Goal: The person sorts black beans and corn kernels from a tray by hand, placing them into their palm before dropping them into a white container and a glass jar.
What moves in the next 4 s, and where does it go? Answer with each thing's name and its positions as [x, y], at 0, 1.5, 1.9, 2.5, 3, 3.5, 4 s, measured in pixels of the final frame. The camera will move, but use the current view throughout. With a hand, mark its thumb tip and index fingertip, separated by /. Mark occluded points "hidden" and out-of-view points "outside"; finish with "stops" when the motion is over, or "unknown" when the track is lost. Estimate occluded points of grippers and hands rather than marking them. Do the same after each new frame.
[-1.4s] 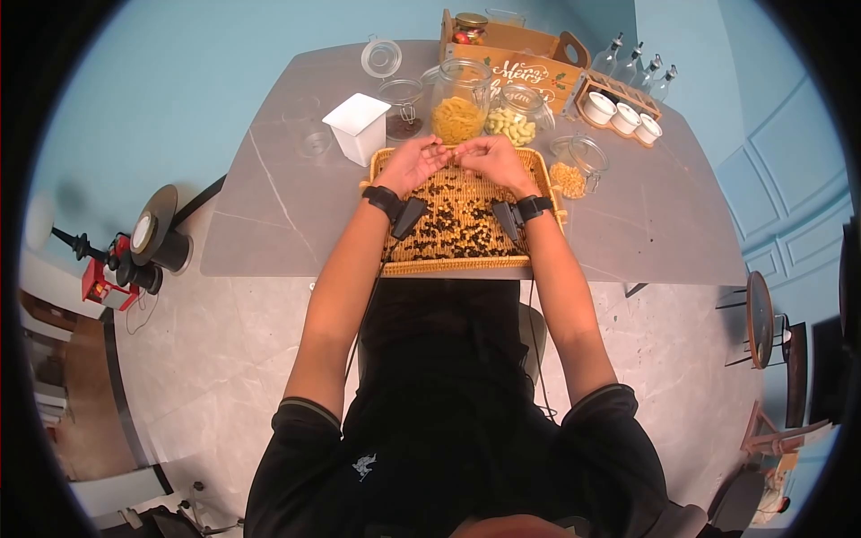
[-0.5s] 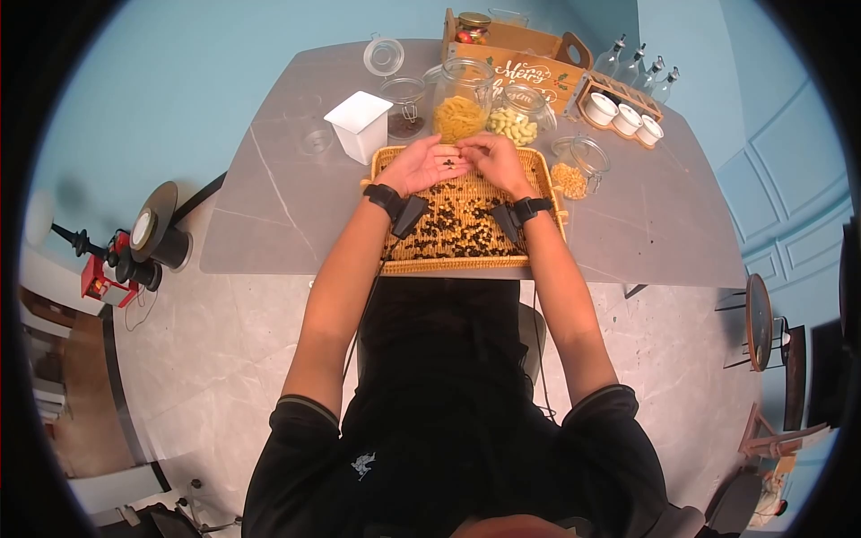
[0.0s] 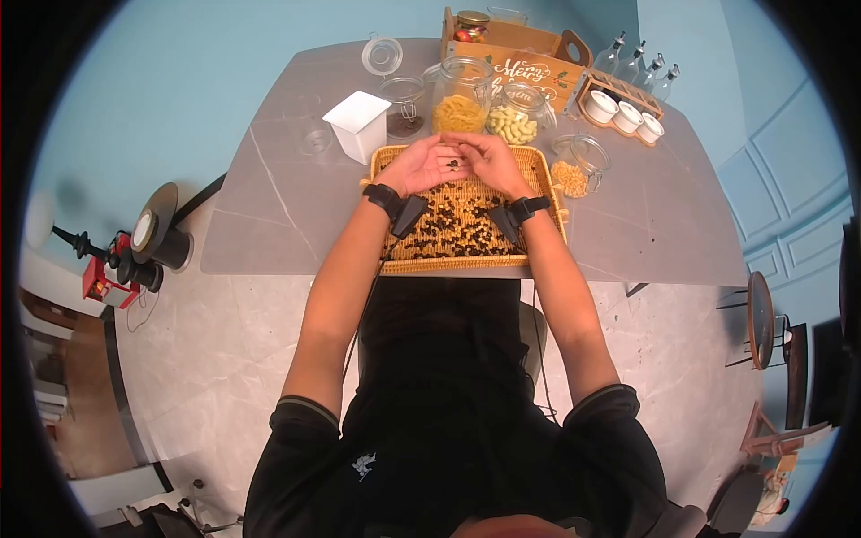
few black beans: hidden hidden hidden hidden [477, 126] [481, 139] [479, 145]
right hand: [462, 148]/[448, 134] [465, 147]/[460, 145] [464, 149]/[461, 144] [461, 146]/[457, 143] [486, 123]/[473, 120] [489, 119]/[464, 117] [482, 127]/[461, 116]

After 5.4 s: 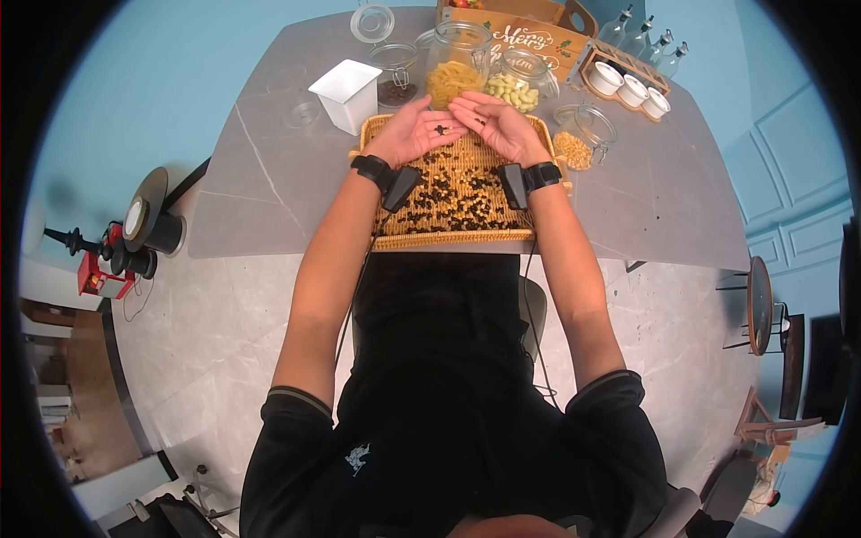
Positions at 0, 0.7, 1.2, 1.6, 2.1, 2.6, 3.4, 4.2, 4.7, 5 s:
few black beans: [480, 121] [474, 119] [472, 119] [471, 118] [474, 119] [469, 117] [464, 114] stops

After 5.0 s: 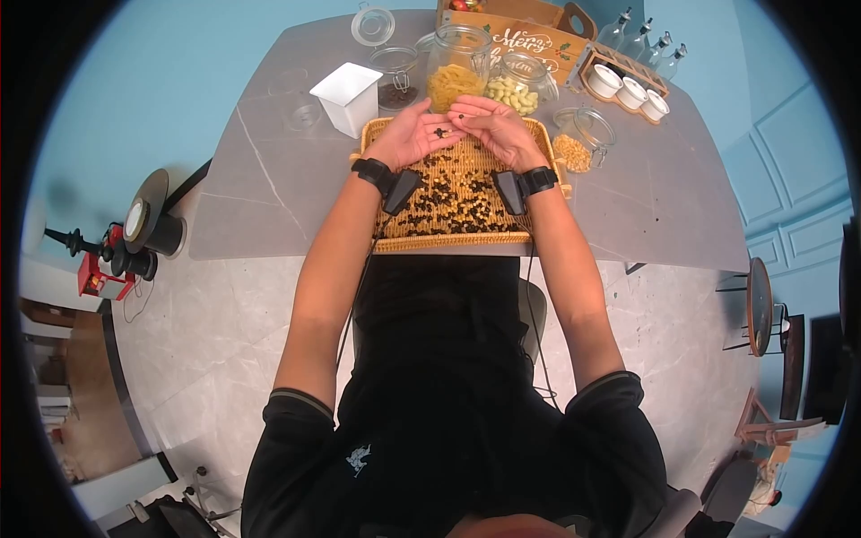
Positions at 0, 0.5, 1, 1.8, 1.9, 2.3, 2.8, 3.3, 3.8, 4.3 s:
few black beans: [461, 116] [414, 77] hidden hidden hidden hidden hidden hidden hidden hidden
left hand: [428, 98]/[454, 117] [425, 98]/[449, 110] [422, 99]/[451, 115] [419, 98]/[445, 114] [418, 98]/[444, 114] [419, 98]/[444, 114] [421, 99]/[446, 112] [423, 99]/[446, 110] [440, 117]/[448, 107] [437, 115]/[446, 108]
right hand: [466, 117]/[458, 101] [434, 58]/[414, 64] [388, 25]/[384, 32] [451, 127]/[445, 122] [450, 130]/[445, 125] [449, 135]/[444, 128] [463, 126]/[453, 119] [463, 123]/[454, 116] [469, 117]/[457, 111] [469, 118]/[458, 112]

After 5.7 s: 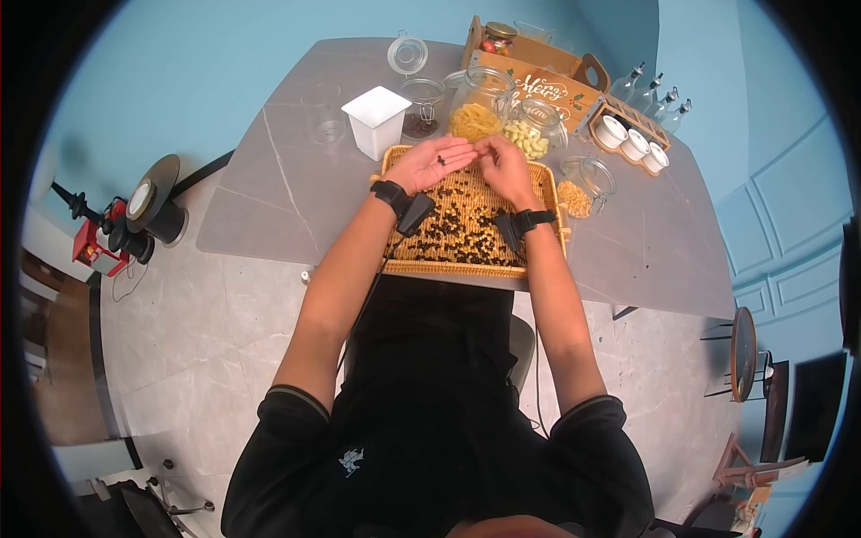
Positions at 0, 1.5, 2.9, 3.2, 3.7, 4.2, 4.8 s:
left hand: [450, 134]/[465, 142] [430, 124]/[434, 137] [447, 136]/[467, 157] [447, 134]/[468, 155] [448, 137]/[466, 156] [454, 139]/[472, 158] [455, 143]/[473, 155]
right hand: [488, 156]/[480, 150] [473, 225]/[468, 208] [480, 166]/[469, 151] [480, 163]/[470, 149] [475, 164]/[472, 154] [472, 165]/[473, 161] [592, 159]/[593, 156]

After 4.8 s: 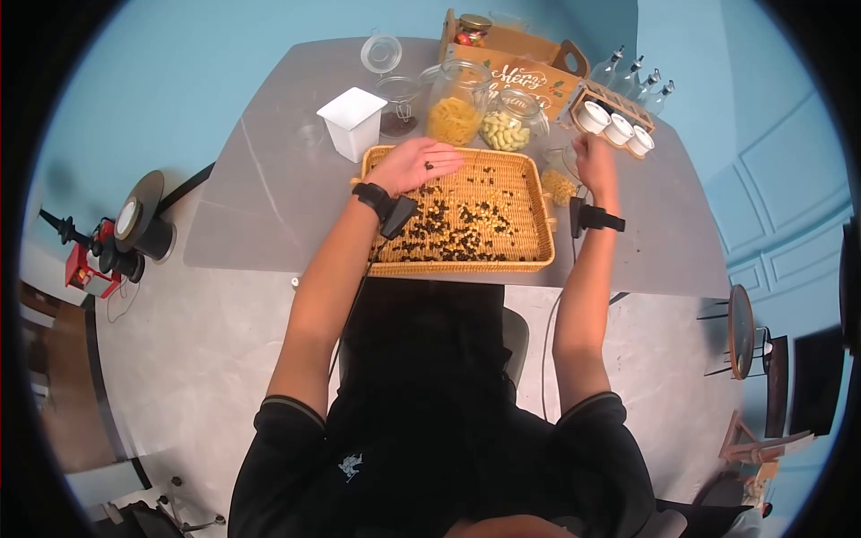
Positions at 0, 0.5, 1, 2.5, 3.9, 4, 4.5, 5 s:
left hand: [434, 139]/[453, 151] [430, 137]/[449, 142] [347, 51]/[364, 69] [433, 123]/[450, 137] [434, 132]/[460, 145] stops
right hand: [574, 146]/[576, 144] [495, 122]/[493, 116] [462, 155]/[460, 154] [452, 176]/[450, 170] [467, 150]/[458, 140] [466, 155]/[458, 146] [459, 165]/[456, 155] [458, 167]/[455, 157]

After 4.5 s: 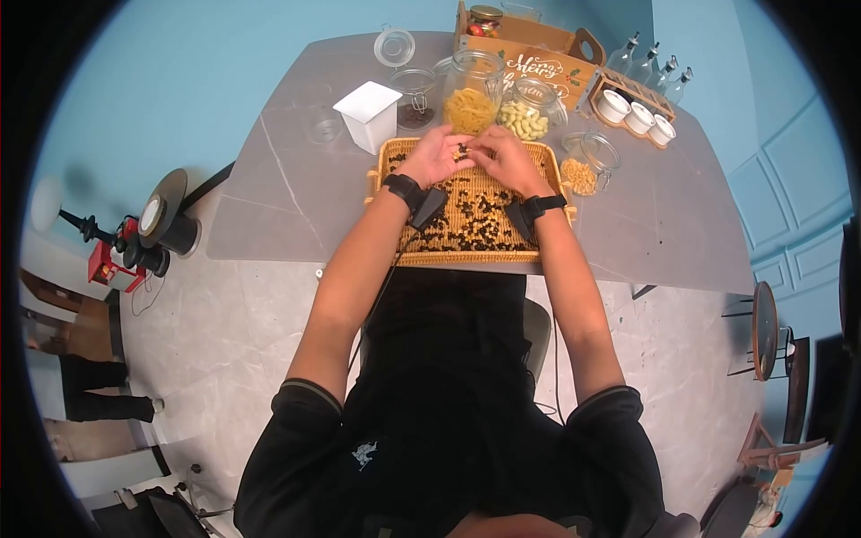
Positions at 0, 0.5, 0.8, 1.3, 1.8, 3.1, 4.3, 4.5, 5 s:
right hand: [476, 156]/[472, 146] [474, 157]/[471, 147] [474, 154]/[476, 148] [475, 151]/[476, 147] [490, 135]/[491, 133] [465, 156]/[454, 146] [467, 163]/[461, 154] [466, 163]/[463, 154] [467, 155]/[466, 148]

